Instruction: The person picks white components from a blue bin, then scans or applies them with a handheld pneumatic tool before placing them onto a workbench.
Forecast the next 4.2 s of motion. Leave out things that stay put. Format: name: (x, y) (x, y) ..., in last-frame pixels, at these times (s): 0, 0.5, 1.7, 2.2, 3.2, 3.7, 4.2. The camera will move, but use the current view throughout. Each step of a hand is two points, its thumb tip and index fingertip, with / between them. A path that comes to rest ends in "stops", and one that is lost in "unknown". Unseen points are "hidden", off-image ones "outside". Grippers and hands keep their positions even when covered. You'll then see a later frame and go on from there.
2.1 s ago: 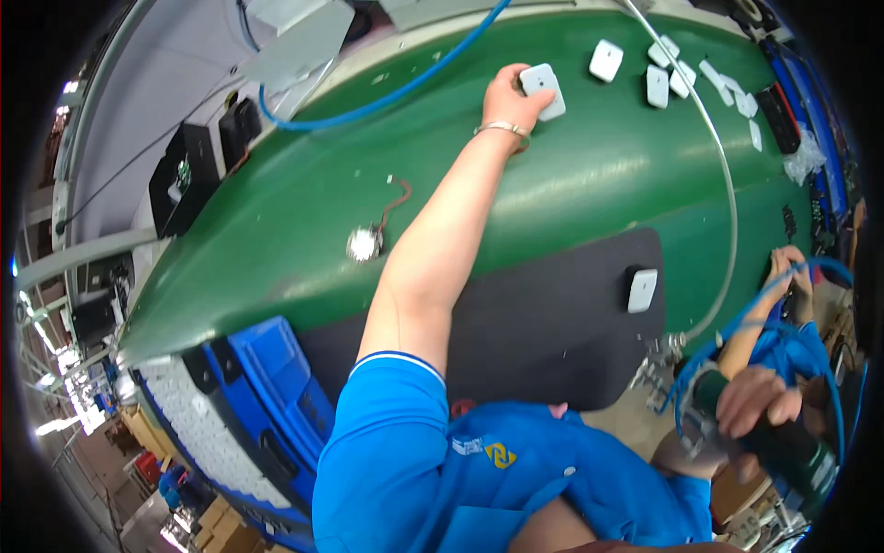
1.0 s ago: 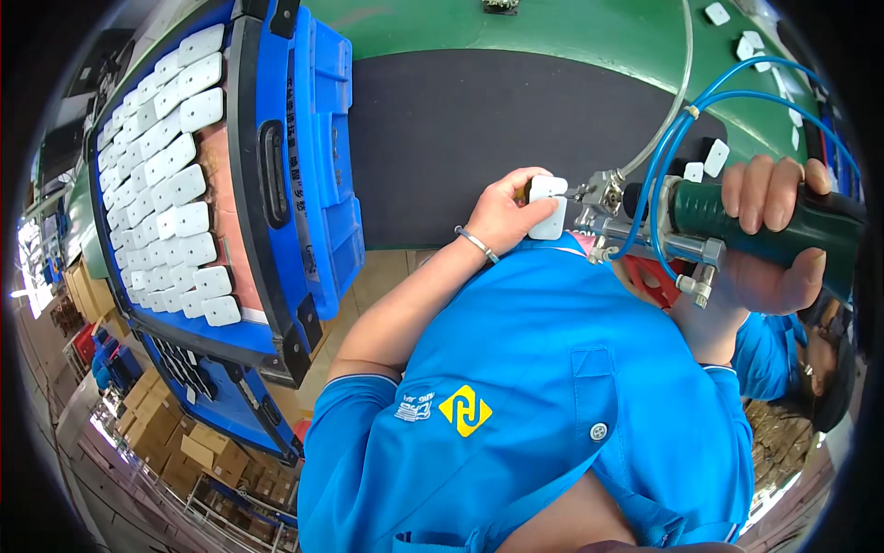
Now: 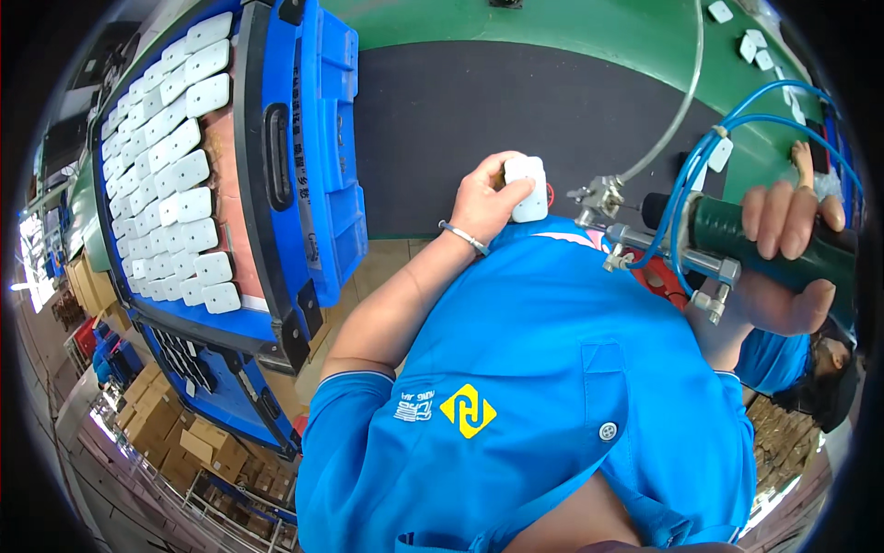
green pneumatic screwdriver: (757, 239) (745, 250) (742, 257) (776, 285) (795, 252) (819, 308) (815, 306)
white rectangular component: (526, 188) (547, 195) (555, 197) (544, 172) (234, 131) (216, 124) (216, 124)
left hand: (528, 188)/(524, 164) (549, 195)/(545, 169) (546, 193)/(547, 170) (535, 173)/(532, 147) (251, 139)/(215, 132) (352, 84)/(315, 27) (682, 176)/(676, 148)
right hand: (825, 315)/(839, 207) (807, 338)/(826, 212) (807, 353)/(832, 230) (814, 361)/(843, 274) (827, 284)/(832, 205) (819, 337)/(836, 263) (810, 315)/(824, 267)

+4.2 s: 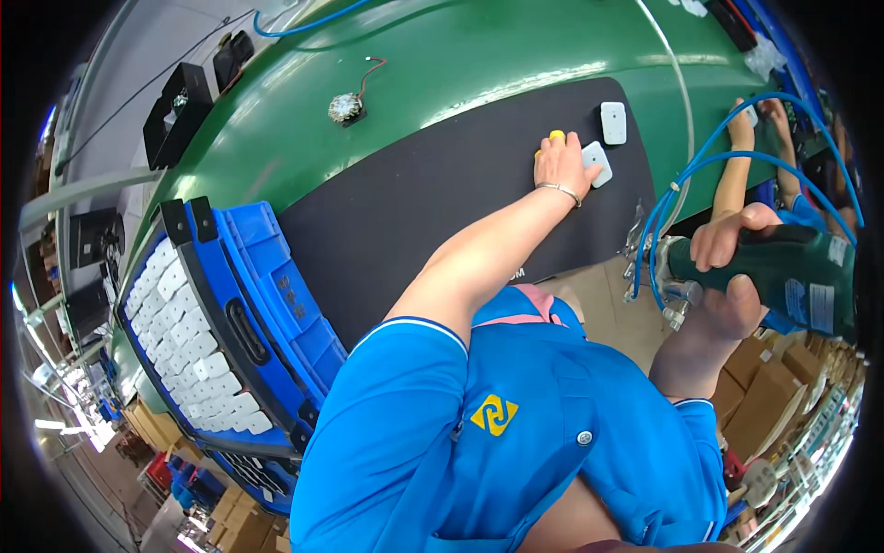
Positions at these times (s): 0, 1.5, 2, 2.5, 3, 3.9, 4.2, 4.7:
green pneumatic screwdriver: (746, 265) (445, 286) (446, 291) (474, 322) (454, 332) (470, 346) (467, 352) (592, 305)
white rectangular component: (597, 163) (442, 283) (446, 286) (427, 285) (433, 287) (438, 286) (446, 284) (383, 298)
left hand: (592, 169)/(573, 144) (447, 282)/(444, 255) (451, 286)/(448, 260) (434, 281)/(428, 257) (439, 282)/(433, 258) (442, 280)/(438, 257) (451, 279)/(444, 255) (393, 294)/(372, 270)
right hand: (736, 286)/(744, 197) (518, 320)/(409, 185) (533, 338)/(429, 216) (559, 401)/(472, 253) (523, 403)/(442, 275) (560, 445)/(474, 306) (551, 441)/(470, 319) (703, 376)/(672, 262)

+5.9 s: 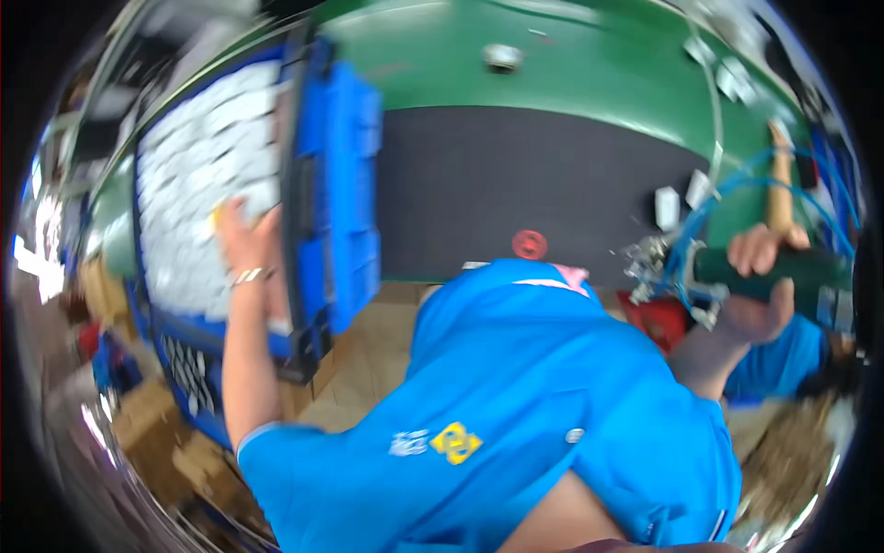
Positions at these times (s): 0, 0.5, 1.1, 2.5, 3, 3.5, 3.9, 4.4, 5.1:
green pneumatic screwdriver: (757, 271) (797, 316) (778, 295) hidden (666, 233) (698, 258) (689, 263) (692, 257) (683, 269)
white rectangular component: (667, 209) (682, 213) (638, 227) (543, 245) (541, 246) (526, 239) (538, 238) (533, 235) (548, 240)
left hand: (274, 213)/(246, 199) (668, 221)/(662, 189) (632, 230)/(636, 203) (548, 246)/(552, 220) (543, 248)/(544, 221) (525, 236)/(525, 214) (539, 236)/(538, 215) (534, 234)/(529, 213) (547, 237)/(544, 218)
right hand: (784, 290)/(787, 224) (797, 319)/(807, 266) (792, 302)/(798, 247) unknown

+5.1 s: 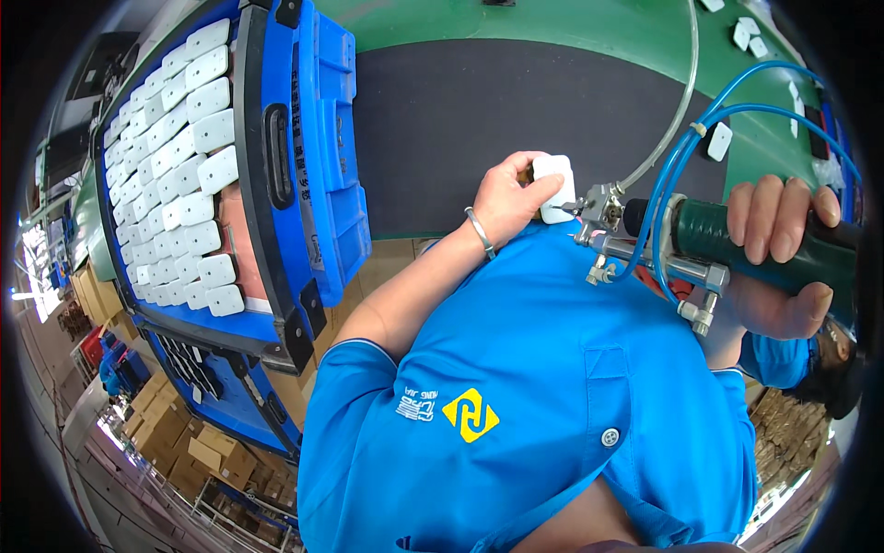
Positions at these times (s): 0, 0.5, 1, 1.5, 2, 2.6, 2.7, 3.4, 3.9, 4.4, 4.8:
green pneumatic screwdriver: (746, 239) (788, 264) (782, 214) (780, 203) (814, 255) (831, 289) (832, 279) (787, 202) (749, 194) (739, 198) (771, 214)
white rectangular component: (555, 188) (542, 167) (216, 237) (243, 208) (224, 210) stops
white rectangular component: (720, 141) (720, 141) (720, 141) (720, 141) (720, 141) (712, 143) (715, 151) (550, 202) (537, 197) (543, 197) (513, 190)
left hand: (555, 185)/(547, 163) (531, 170)/(518, 144) (214, 232)/(204, 222) (266, 214)/(226, 208) (370, 165)/(342, 111) (707, 146)/(700, 130) (709, 153)/(703, 137) (548, 200)/(544, 177) (539, 197)/(535, 169) (545, 195)/(543, 171) (515, 188)/(514, 166)
right hand: (814, 331)/(830, 208) (826, 308)/(830, 215) (827, 237)/(824, 161) (817, 224)/(811, 146) (810, 269)/(816, 197) (813, 296)/(830, 253) (816, 286)/(832, 246) (824, 242)/(819, 150) (824, 241)/(817, 123) (811, 243)/(803, 135) (834, 281)/(837, 174)

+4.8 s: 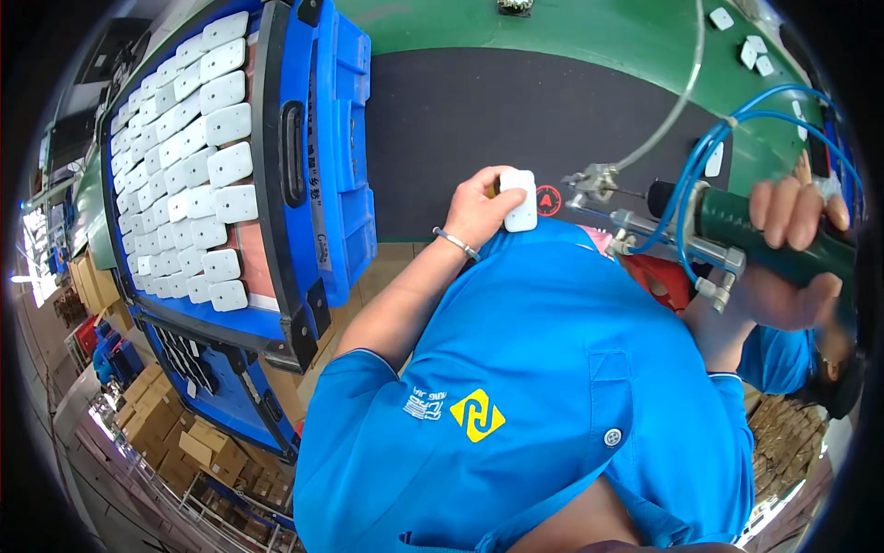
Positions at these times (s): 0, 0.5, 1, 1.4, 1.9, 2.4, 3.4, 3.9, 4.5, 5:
green pneumatic screwdriver: (765, 232) (741, 242) (717, 235) (753, 259) (731, 254) (795, 278) (780, 242) (820, 266) (823, 278) (804, 238)
white rectangular component: (519, 200) (539, 198) (542, 204) (532, 199) (552, 203) (498, 203) (247, 230) stops
white rectangular component: (714, 159) (714, 159) (714, 159) (714, 159) (714, 159) (714, 159) (714, 159) (714, 159) (704, 166) (621, 173)
left hand: (521, 198)/(521, 177) (539, 196)/(533, 171) (538, 199)/(534, 176) (528, 197)/(522, 172) (551, 204)/(545, 178) (507, 202)/(491, 166) (280, 239)/(243, 229) (538, 189)/(547, 129) (699, 170)/(697, 150) (619, 175)/(616, 148)
right hand: (823, 295)/(830, 197) (806, 312)/(816, 202) (778, 291)/(777, 197) (814, 338)/(833, 230) (795, 338)/(811, 231) (838, 343)/(850, 258) (828, 277)/(831, 196) (816, 275)/(822, 215) (817, 293)/(830, 253) (815, 266)/(821, 200)

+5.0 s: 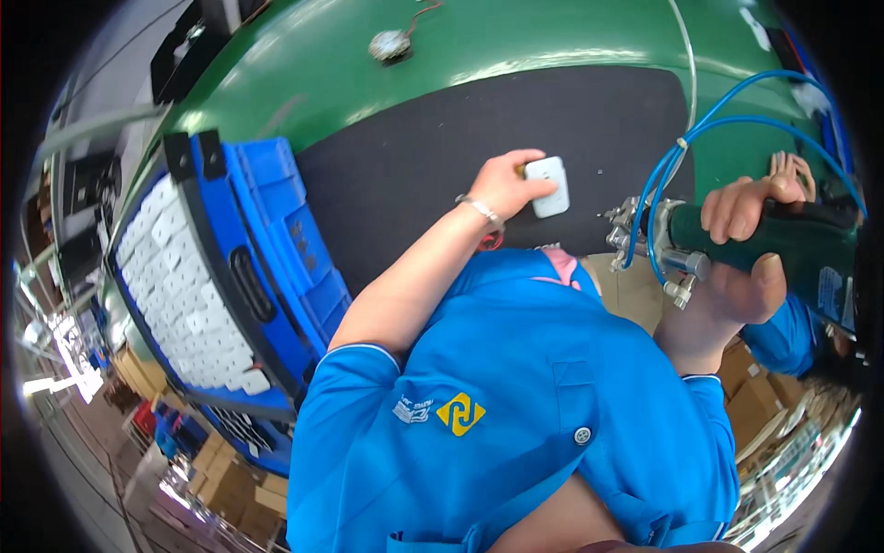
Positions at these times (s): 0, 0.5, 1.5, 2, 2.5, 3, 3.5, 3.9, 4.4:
green pneumatic screwdriver: (749, 239) (595, 258) (583, 267) (554, 295) (602, 306) (568, 323) (554, 327) (576, 311) (578, 343)
white rectangular component: (547, 187) (469, 248) (478, 248) (481, 251) (443, 252) (463, 245) (468, 246) (451, 240) (467, 245)
left hand: (545, 189)/(538, 157) (475, 247)/(468, 216) (478, 245)/(474, 218) (483, 248)/(479, 222) (446, 249)/(442, 226) (462, 242)/(458, 217) (466, 242)/(459, 216) (446, 235)/(440, 214) (456, 241)/(458, 217)
right hand: (768, 278)/(774, 166) (707, 305)/(663, 125) (707, 323)/(656, 136) (666, 346)/(608, 203) (714, 411)/(714, 283) (675, 423)/(654, 274) (656, 419)/(624, 301) (679, 406)/(663, 282) (687, 448)/(683, 325)

